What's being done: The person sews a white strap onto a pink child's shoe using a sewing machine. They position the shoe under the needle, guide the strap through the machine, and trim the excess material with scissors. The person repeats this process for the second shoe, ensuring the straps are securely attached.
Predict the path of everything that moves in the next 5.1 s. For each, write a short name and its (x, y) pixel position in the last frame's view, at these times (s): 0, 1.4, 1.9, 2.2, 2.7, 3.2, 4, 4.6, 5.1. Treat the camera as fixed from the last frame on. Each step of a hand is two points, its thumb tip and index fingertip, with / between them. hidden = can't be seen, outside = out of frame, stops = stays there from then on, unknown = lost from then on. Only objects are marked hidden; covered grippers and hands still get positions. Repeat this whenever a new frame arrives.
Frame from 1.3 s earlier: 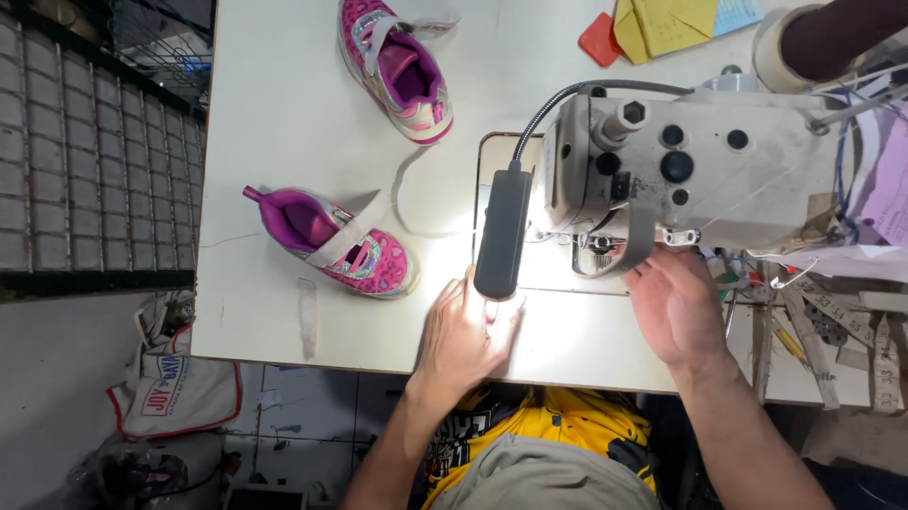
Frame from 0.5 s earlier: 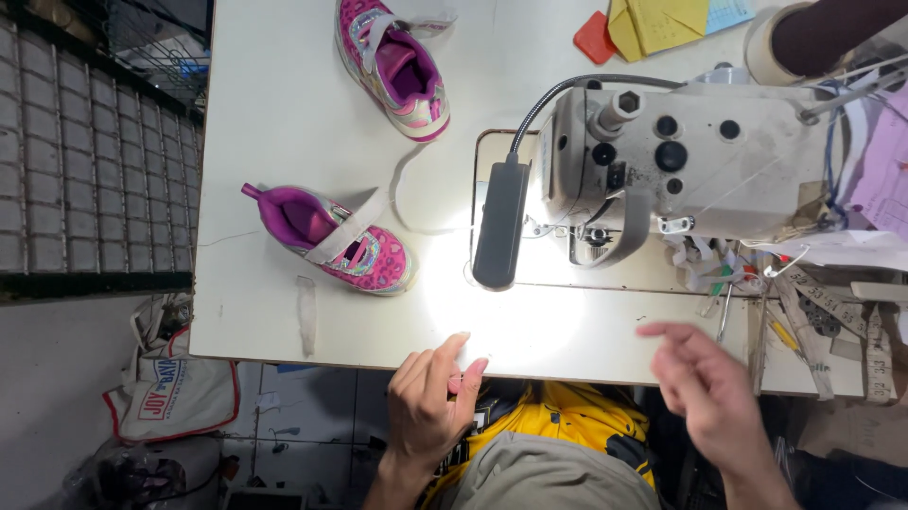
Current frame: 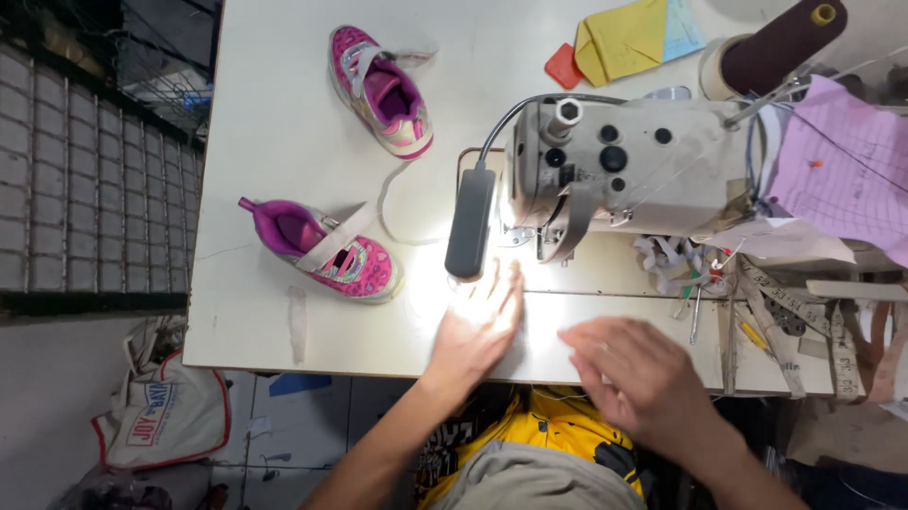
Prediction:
white strap: (397, 238) (574, 409) (541, 395) (543, 404) stops
pile of fabric scraps: (674, 264) (674, 264) (674, 264) (684, 257) (636, 193) (603, 150) (611, 124) (635, 114) hidden
left hand: (498, 296)/(513, 269) (490, 230)/(471, 178) (486, 87)/(536, 51) (507, 66)/(522, 11) (528, 142)/(533, 93) (565, 46)/(553, 2) (569, 54)/(554, 1) outside (370, 244)/(326, 235)
right hand: (573, 362)/(562, 341) (564, 434)/(564, 423) (585, 387)/(583, 364) (644, 263)/(662, 248) (659, 261)/(678, 274) (615, 186)/(618, 174) (549, 134)/(544, 117) (583, 206)/(602, 194) (498, 412)/(534, 382)

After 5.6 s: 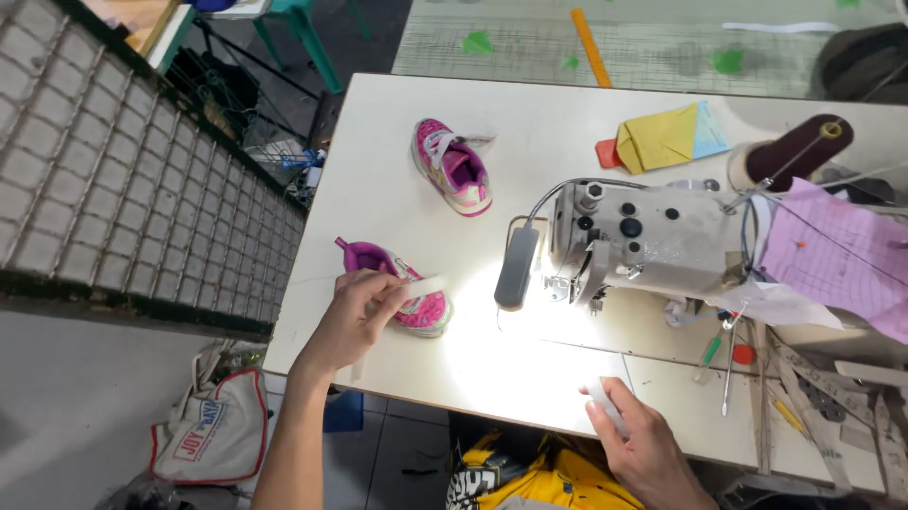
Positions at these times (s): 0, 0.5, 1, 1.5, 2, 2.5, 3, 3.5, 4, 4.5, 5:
pink child's shoe: (402, 290) (266, 427) (461, 318) (462, 314) (461, 311) (465, 308) (460, 315) (462, 315) (471, 331) (472, 332) (492, 353)
white strap: (607, 407) (596, 411) (576, 375) (572, 371) (576, 372) (576, 358) (575, 361) (568, 358) (576, 372) (563, 339) (551, 376)
left hand: (408, 300)/(408, 296) (319, 333)/(325, 333) (529, 340)/(524, 342) (538, 363)/(531, 352) (531, 350)/(522, 350) (535, 334)/(524, 338) (535, 340)/(523, 341) (534, 343)/(527, 336) (530, 327)/(518, 325) (535, 330)/(534, 306) (523, 397)/(516, 402)
right hand: (591, 407)/(593, 409) (611, 420)/(592, 444) (566, 371)/(584, 397) (565, 372)/(576, 385) (569, 374)/(581, 381) (593, 369)/(606, 397) (595, 369)/(615, 393) (555, 364)/(555, 369) (568, 352)/(569, 368) (572, 344)/(576, 351) (570, 390)/(568, 375)

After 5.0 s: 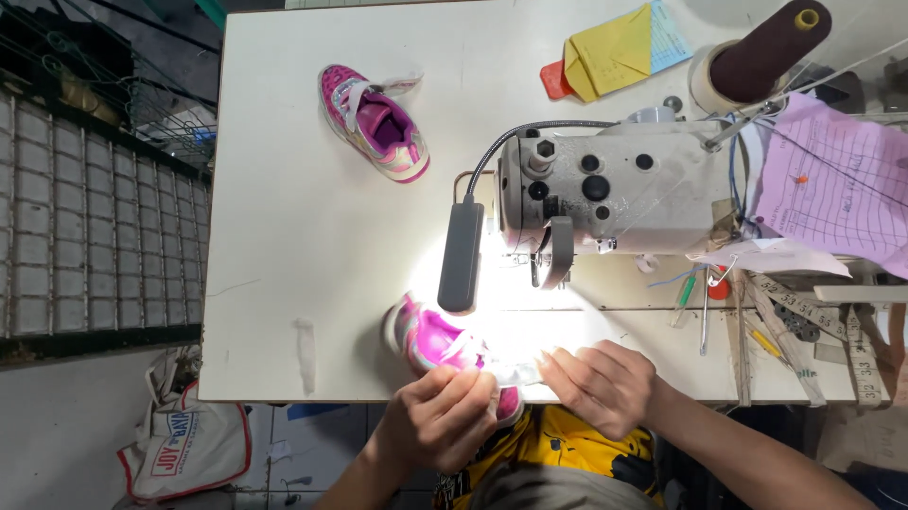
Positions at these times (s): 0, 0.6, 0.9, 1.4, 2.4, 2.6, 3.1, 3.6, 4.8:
pink child's shoe: (451, 354) (470, 373) (476, 366) (466, 379) (453, 355) (454, 359) stops
white strap: (522, 370) (524, 387) (541, 377) (534, 389) (510, 394) (502, 400) (490, 402) (488, 398) (492, 385)
left hand: (492, 408)/(486, 407) (504, 393)/(511, 387) (520, 388)/(509, 364) (517, 398)/(502, 395) (496, 404)/(476, 397) (484, 407)/(477, 403) (456, 397)/(462, 406) (460, 403)/(463, 398) (466, 383)/(470, 394)
right hand: (544, 381)/(541, 363) (544, 381)/(531, 390) (552, 390)/(530, 381) (536, 397)/(520, 395) (518, 397)/(513, 389) (514, 405)/(508, 400) (502, 406)/(490, 404) (500, 401)/(491, 405) (493, 379)/(505, 381)

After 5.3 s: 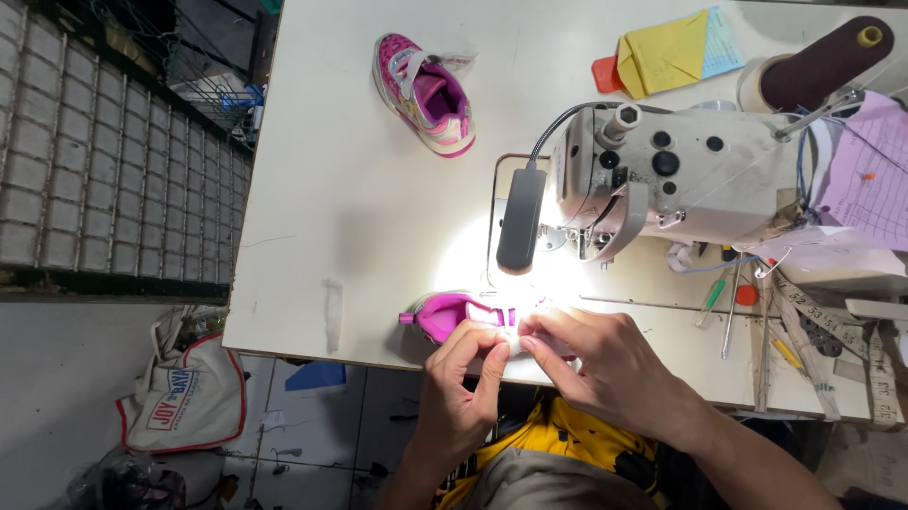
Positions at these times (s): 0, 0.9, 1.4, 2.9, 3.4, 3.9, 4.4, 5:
white strap: (522, 351) (530, 348) (534, 351) (558, 320) (557, 335) (583, 335) (568, 336) (566, 340)
left hand: (501, 344)/(504, 358) (518, 346)/(513, 354) (516, 337)/(514, 336) (537, 344)/(507, 329) (524, 357)/(514, 346) (534, 340)/(520, 342) (536, 340)/(520, 345) (522, 349)/(521, 317)
right hand: (526, 342)/(534, 342) (540, 337)/(545, 340) (545, 320)/(552, 319) (542, 328)/(584, 325) (543, 333)/(534, 344) (566, 332)/(574, 339) (547, 338)/(550, 337) (546, 341)/(574, 346)

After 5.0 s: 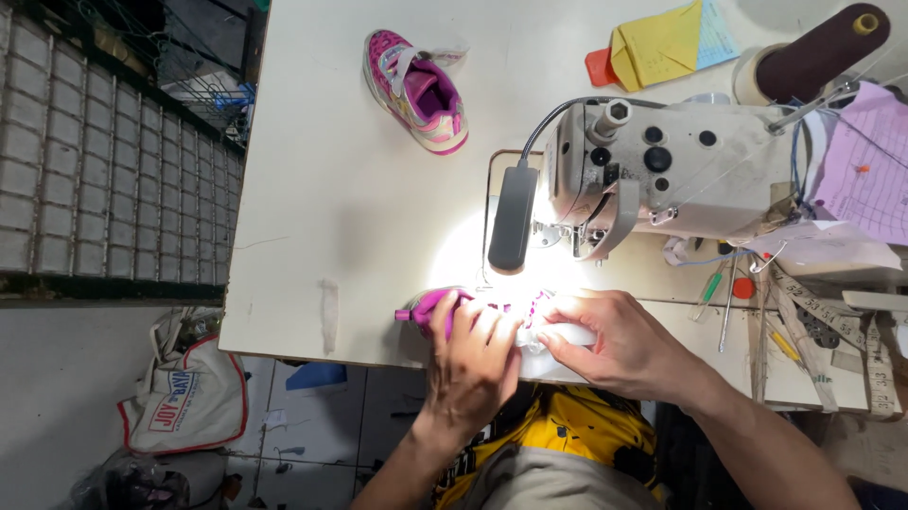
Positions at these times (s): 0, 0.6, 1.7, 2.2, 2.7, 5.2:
pink child's shoe: (488, 315) (398, 282) (456, 299) (466, 320) (480, 310) (493, 314)
white strap: (562, 337) (520, 297) (528, 323) (552, 314) (546, 290) (545, 283)
left hand: (519, 347)/(517, 315) (463, 305)/(470, 320) (482, 346)/(478, 325) (456, 387)/(463, 361) (523, 276)/(526, 255) (524, 270)/(513, 259)
right hand: (543, 338)/(570, 344) (518, 296)/(518, 290) (532, 329)/(534, 314) (560, 329)/(564, 326) (532, 293)/(525, 294) (560, 294)/(563, 276)

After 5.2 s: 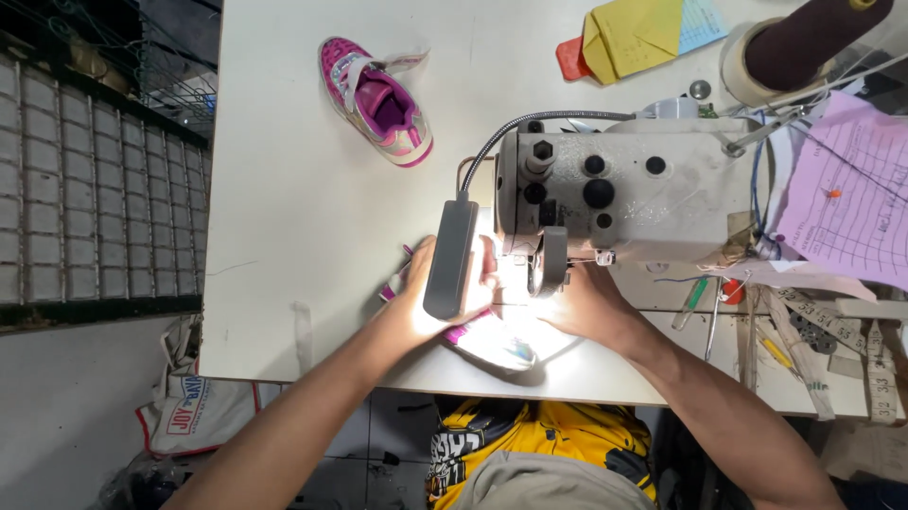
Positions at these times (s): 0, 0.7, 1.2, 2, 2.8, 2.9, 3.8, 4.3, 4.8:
pink child's shoe: (468, 329) (471, 322) (463, 324) (448, 351) (449, 358) (449, 358) (471, 350) (482, 365) (482, 379)
white strap: (522, 293) (525, 292) (534, 292) (516, 307) (514, 311) (514, 311) (537, 361) (513, 372) (496, 398)
left hand: (498, 282)/(487, 270) (498, 286)/(488, 276) (497, 279)/(495, 271) (485, 310)/(488, 293) (489, 323)/(490, 285) (490, 324)/(490, 284) (491, 326)/(464, 349) (488, 365)/(492, 361) (481, 415)/(495, 408)
right hand: (537, 305)/(541, 285) (535, 301)/(549, 283) (558, 287)/(552, 271) (532, 304)/(538, 290) (520, 310)/(520, 291) (522, 310)/(522, 290) (512, 338)/(519, 340) (506, 377)/(515, 381) (498, 422)/(499, 404)

